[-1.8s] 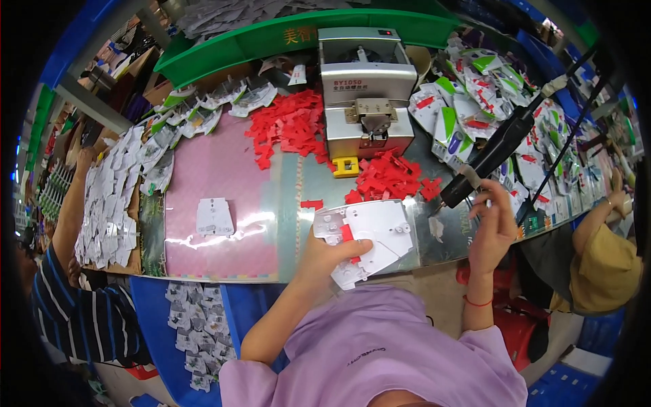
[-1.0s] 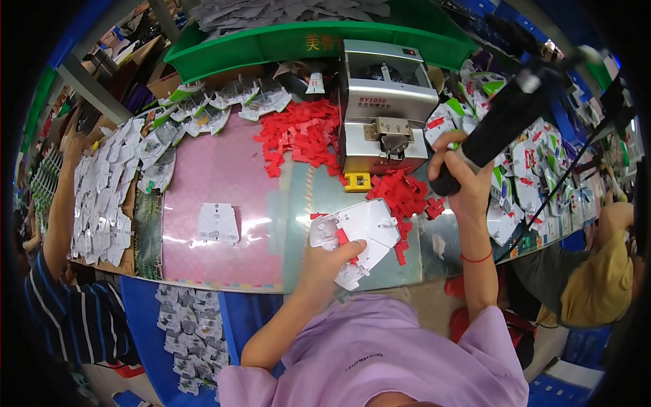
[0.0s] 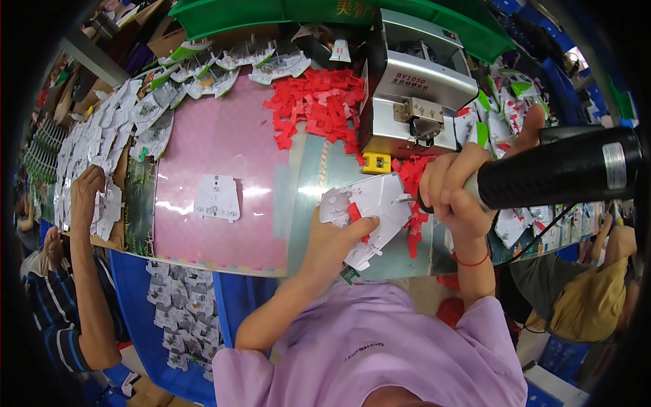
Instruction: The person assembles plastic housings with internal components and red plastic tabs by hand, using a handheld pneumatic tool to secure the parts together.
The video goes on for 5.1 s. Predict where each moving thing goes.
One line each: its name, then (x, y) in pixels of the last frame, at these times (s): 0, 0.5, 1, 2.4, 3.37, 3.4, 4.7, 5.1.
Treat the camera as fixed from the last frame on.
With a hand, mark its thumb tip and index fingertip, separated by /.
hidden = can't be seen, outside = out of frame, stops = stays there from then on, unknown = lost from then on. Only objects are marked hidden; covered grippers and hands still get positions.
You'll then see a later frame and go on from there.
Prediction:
white and green plastic housing with cover: (366, 216) (373, 227) (379, 224) (393, 246) (372, 217) (370, 218) (372, 225) (393, 249)
black powered screwdriver: (544, 171) (540, 229) (561, 207) (534, 235) (530, 146) (530, 157) (532, 209) (500, 166)
left hand: (374, 219)/(368, 200) (384, 233)/(378, 208) (385, 233)/(374, 204) (404, 257)/(404, 227) (382, 226)/(374, 201) (382, 225)/(374, 199) (382, 240)/(373, 199) (393, 266)/(402, 216)
right hand: (443, 199)/(445, 172) (437, 254)/(530, 160) (479, 191)/(499, 169) (447, 252)/(511, 169) (453, 162)/(489, 89) (458, 178)/(499, 95) (484, 212)/(485, 202) (476, 181)/(490, 161)

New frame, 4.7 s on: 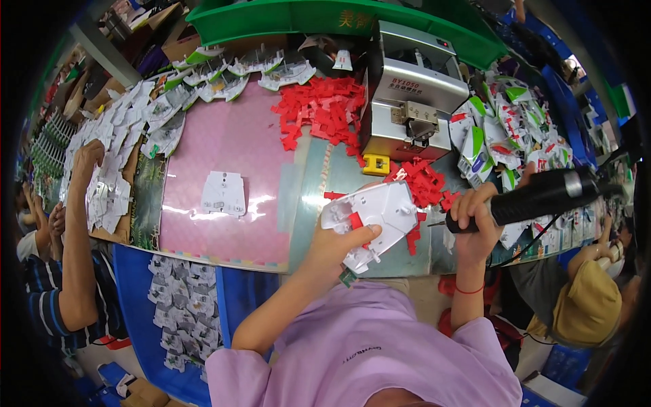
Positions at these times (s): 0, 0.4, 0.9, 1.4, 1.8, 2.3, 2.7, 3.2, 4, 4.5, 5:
white and green plastic housing with cover: (370, 222) (389, 241) (422, 267) (555, 248) hidden hidden hidden hidden hidden hidden hidden
black powered screwdriver: (524, 200) (494, 166) (509, 171) stops
white and green plastic housing with wired circuit board: (166, 107) (166, 107) (166, 107) (166, 107) (166, 107) (166, 107) (166, 107) (166, 107) (160, 129) (373, 200) (381, 217)
left hand: (379, 235)/(371, 197) (389, 258)/(398, 210) (423, 286)/(440, 252) (431, 308)/(452, 256) (410, 291)/(428, 255) (397, 269)/(409, 232) (254, 180)/(268, 165) (145, 128)/(147, 131) (171, 158)/(165, 145) (385, 250)/(381, 211) (395, 263)/(364, 216)
right hand: (477, 205)/(477, 196) (470, 180)/(485, 161) (460, 262)/(454, 243) (559, 252)/(557, 240) (555, 186)/(553, 177) (551, 238)/(556, 231) (433, 199)/(421, 194) (429, 196)/(417, 190) (432, 209)/(419, 202) (424, 242)/(421, 228) (393, 242)/(403, 227)

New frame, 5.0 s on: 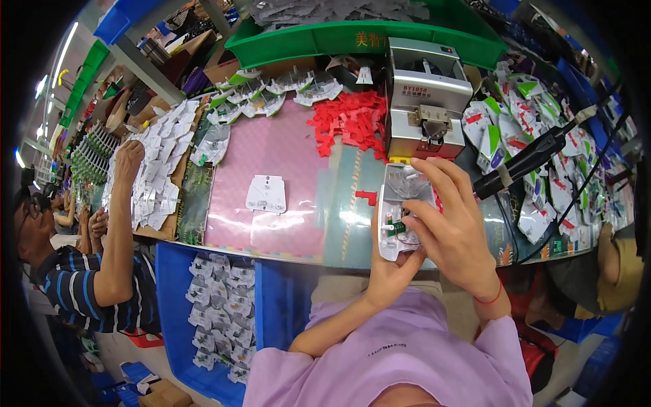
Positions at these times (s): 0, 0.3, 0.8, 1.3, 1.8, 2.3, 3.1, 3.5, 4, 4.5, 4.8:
white and green plastic housing with wired circuit board: (405, 209) (406, 215) (405, 220) (402, 224) (344, 213) (361, 219) (377, 223) (379, 226) (380, 232) (376, 232) (360, 238)
red plastic tab: hidden hidden hidden (441, 218) (441, 218) (441, 217) (456, 220) (398, 234) (393, 235) (384, 237) (369, 247)
left hand: (421, 254)/(391, 210) (420, 256)/(396, 218) (415, 261)/(412, 245) (409, 257)/(406, 241) (353, 238)/(350, 213) (371, 246)/(365, 218) (388, 254)/(370, 229) (393, 258)/(377, 237) (395, 260)/(382, 241) (386, 259)/(373, 239) (359, 260)/(345, 244)
right hand: (413, 226)/(420, 210) (409, 231)/(413, 218) (413, 286)/(421, 278) (409, 300)/(412, 294) (467, 231)/(463, 224) (432, 238)/(437, 232) (457, 240)/(462, 231) (418, 253)/(414, 243) (414, 258)/(406, 246) (402, 265)/(397, 247) (380, 274)/(374, 263)

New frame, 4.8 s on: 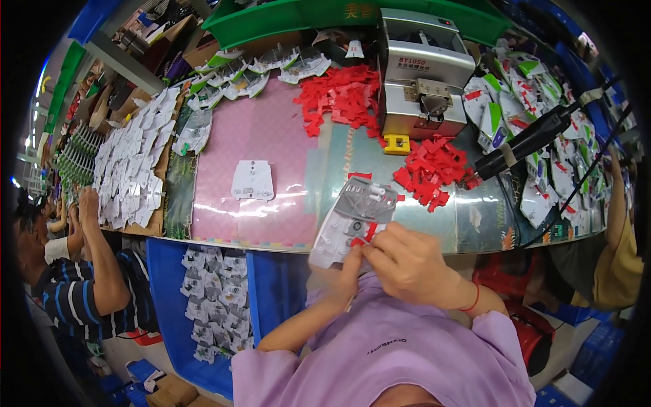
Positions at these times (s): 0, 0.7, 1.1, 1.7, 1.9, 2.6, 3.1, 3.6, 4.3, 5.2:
white and green plastic housing with wired circuit board: (354, 224) (365, 272) (372, 272) (372, 270) (367, 259) (379, 266) (364, 260) (367, 267) (378, 239) (389, 238)
red plastic tab: (365, 235) (362, 283) (369, 284) (368, 282) (360, 274) (370, 280) (355, 276) (358, 283) (372, 254) (385, 251)
red plastic tab: hidden hidden hidden (347, 156) (344, 183) (361, 261) (356, 248) (360, 256) (368, 227) (376, 223)
red plastic tab: hidden hidden (311, 128) (336, 150) stops
white plastic cover plate: (252, 180) (252, 180) (252, 180) (252, 180) (252, 180) (252, 180) (252, 180) (253, 176) (409, 230) (408, 227)
left hand: (354, 247)/(338, 230) (346, 282)/(350, 263) (354, 283)/(359, 262) (354, 278)/(359, 255) (348, 269)/(358, 242) (358, 275)/(372, 239) (346, 268)/(359, 243) (350, 276)/(360, 249) (361, 246)/(372, 223) (373, 244)/(382, 215)
right hand: (377, 263)/(370, 252) (370, 175)/(373, 167) (312, 130)/(305, 126) (353, 148)/(345, 143) (363, 185)/(355, 180) (370, 254)/(365, 245) (325, 223)/(321, 217) (273, 159)/(274, 155) (431, 205)/(428, 199) (440, 225)/(429, 210)

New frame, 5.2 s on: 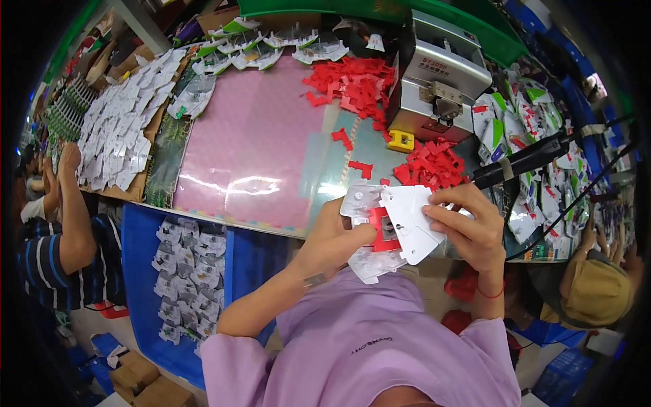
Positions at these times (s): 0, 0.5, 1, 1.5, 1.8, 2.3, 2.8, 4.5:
black powered screwdriver: (523, 161) (523, 161) (523, 161) (523, 161) (523, 161) (523, 161) (523, 161) (549, 106)
white and green plastic housing with wired circuit board: (389, 232) (400, 230) (402, 232) (397, 238) (393, 240) (391, 232) (398, 226) (384, 179)
red plastic tab: (384, 243) (397, 249) (395, 252) (389, 254) (384, 256) (383, 241) hidden hidden
red plastic tab: (377, 215) (393, 216) (393, 219) (387, 223) (381, 227) (381, 222) (388, 217) (375, 175)
white plastic cover plate: (412, 222) (427, 230) (421, 230) (416, 234) (410, 236) (407, 226) (416, 222) (401, 172)
left hand: (372, 235)/(383, 208) (385, 237)/(393, 215) (388, 236)/(398, 218) (383, 242)/(394, 222) (376, 247)/(389, 222) (380, 242)/(389, 203) (404, 238)/(401, 213) (393, 186)/(386, 163)
right hand: (440, 225)/(434, 208) (450, 231)/(449, 218) (450, 234)/(446, 223) (440, 241)/(434, 219) (422, 267)/(410, 210) (403, 264)/(405, 199) (419, 248)/(427, 196) (465, 119)/(466, 118)

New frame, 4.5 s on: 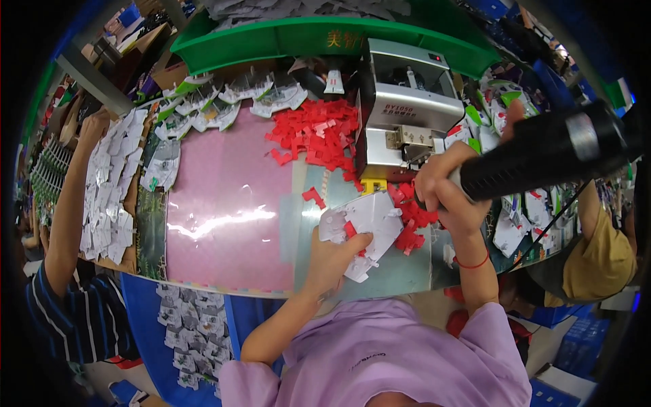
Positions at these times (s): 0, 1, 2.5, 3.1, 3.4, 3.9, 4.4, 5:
black powered screwdriver: (529, 158) (544, 249) (515, 248) (506, 249) (536, 191) (512, 158) (503, 248) (496, 244)
white and green plastic housing with wired circuit board: (360, 232) (375, 249) (388, 264) (390, 257) (384, 242) (372, 235) stops
red plastic tab: (350, 229) (364, 242) (381, 254) (384, 247) (374, 237) (363, 228) stops
white plastic cover plate: (375, 223) (394, 240) (403, 266) (404, 257) (398, 235) (386, 227) stops
left hand: (369, 240)/(360, 213) (385, 257)/(380, 235) (396, 272)/(395, 246) (397, 267)/(397, 242) (390, 250)/(386, 226) (382, 239)/(371, 217) (384, 239)/(378, 218) (385, 244)/(377, 220)
right hand: (433, 180)/(435, 174) (457, 267)/(560, 189) (417, 282)/(459, 223) (427, 279)/(472, 215) (452, 182)/(459, 178) (436, 185)/(438, 190) (424, 280)/(437, 252) (424, 282)/(428, 262)

